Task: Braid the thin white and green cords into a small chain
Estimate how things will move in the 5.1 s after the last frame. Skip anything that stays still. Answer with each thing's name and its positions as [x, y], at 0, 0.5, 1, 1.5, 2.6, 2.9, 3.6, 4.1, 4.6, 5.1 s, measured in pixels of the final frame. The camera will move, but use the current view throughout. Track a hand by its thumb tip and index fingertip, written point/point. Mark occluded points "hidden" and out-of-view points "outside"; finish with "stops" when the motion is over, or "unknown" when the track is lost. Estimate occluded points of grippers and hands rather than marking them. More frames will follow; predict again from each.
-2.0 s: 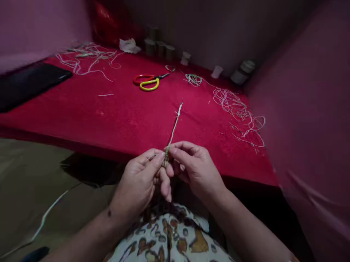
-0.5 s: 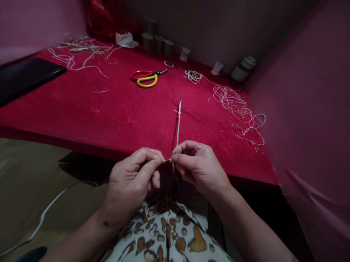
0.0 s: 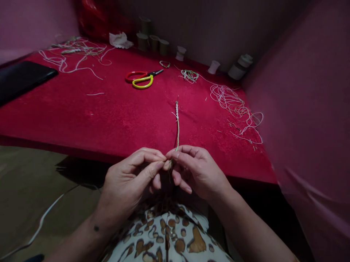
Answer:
white and green braided cord: [178, 138] [176, 138] [176, 138] [177, 140] [177, 133] [177, 129] [186, 117] [174, 106] [180, 92] [181, 90]
left hand: [163, 164]/[165, 168] [169, 157]/[166, 159] [171, 148]/[160, 159] [170, 149]/[158, 161] [167, 73]/[167, 77] [173, 95]/[171, 96] [178, 87]/[176, 88] [169, 75]/[164, 79] [169, 79]/[164, 78] [167, 75]/[163, 72]
right hand: [169, 152]/[168, 161] [164, 157]/[173, 164] [164, 157]/[174, 166] [166, 158]/[173, 166] [179, 102]/[178, 106] [179, 103]/[179, 104] [176, 93]/[175, 95] [173, 93]/[169, 97] [176, 87]/[176, 93] [179, 87]/[181, 92]

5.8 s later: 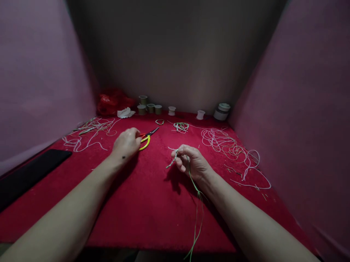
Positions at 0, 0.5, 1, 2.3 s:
white and green braided cord: [178, 156] [182, 153] [190, 145] [192, 146]
scissors with red and yellow handles: [145, 138] [146, 133] [166, 153] [169, 154]
left hand: [144, 142]/[144, 142] [145, 149]/[144, 149] [161, 163]/[159, 159] [162, 162]/[160, 161]
right hand: [179, 152]/[181, 153] [177, 149]/[177, 147] [187, 139]/[189, 139] [187, 138]/[189, 137]

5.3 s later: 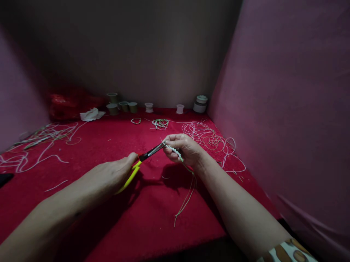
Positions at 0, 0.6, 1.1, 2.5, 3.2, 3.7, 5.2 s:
white and green braided cord: [176, 152] [176, 152] [176, 152] [151, 154] [152, 160] stops
scissors with red and yellow handles: [139, 161] [140, 162] hidden [99, 157] stops
right hand: [165, 146]/[168, 146] [164, 145]/[166, 145] [164, 143]/[166, 144] [149, 156]/[150, 155] [144, 160]/[148, 161] [145, 158]/[148, 162] [142, 157]/[146, 162]

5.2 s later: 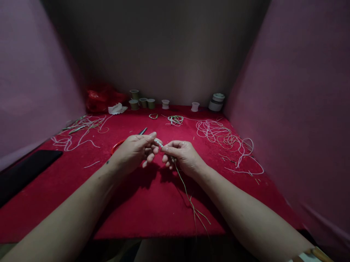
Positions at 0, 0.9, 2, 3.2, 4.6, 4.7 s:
white and green braided cord: [167, 151] [158, 147] [156, 140] [157, 143] [167, 153] [167, 153]
left hand: [162, 139]/[160, 148] [149, 130]/[149, 135] [147, 134]/[144, 138] [158, 143]/[157, 148] [164, 148]/[167, 147] [162, 146]/[165, 147]
right hand: [160, 147]/[163, 151] [159, 156]/[157, 160] [163, 154]/[158, 157] [171, 140]/[171, 141] [171, 152]/[170, 156] [171, 150]/[170, 154]

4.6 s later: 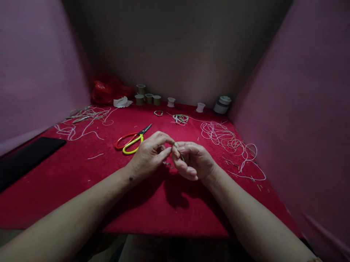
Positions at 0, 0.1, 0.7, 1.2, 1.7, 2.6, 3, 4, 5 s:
white and green braided cord: [174, 151] [174, 151] [165, 158] stops
left hand: [171, 146]/[174, 145] [169, 144]/[172, 146] [158, 135]/[161, 134] [154, 132]/[156, 132] [162, 142]/[166, 136] [166, 144]/[167, 145] [161, 142]/[161, 142] [170, 147]/[168, 148] [158, 140]/[159, 138]
right hand: [180, 151]/[177, 154] [180, 149]/[178, 153] [180, 144]/[179, 150] [178, 142]/[175, 146] [173, 141]/[171, 145] [174, 145]/[172, 148] [175, 144]/[174, 147] [172, 147]/[172, 151] [173, 147]/[170, 149]

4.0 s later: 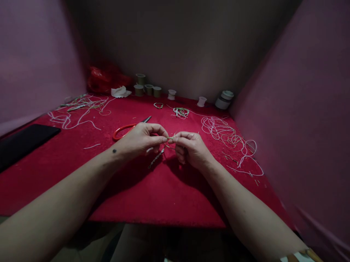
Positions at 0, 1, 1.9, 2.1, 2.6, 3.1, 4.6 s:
left hand: [170, 139]/[168, 140] [157, 131]/[158, 130] [166, 132]/[165, 133] [168, 137]/[167, 137] [173, 144]/[172, 145] [171, 137]/[168, 136] [154, 118]/[154, 123]

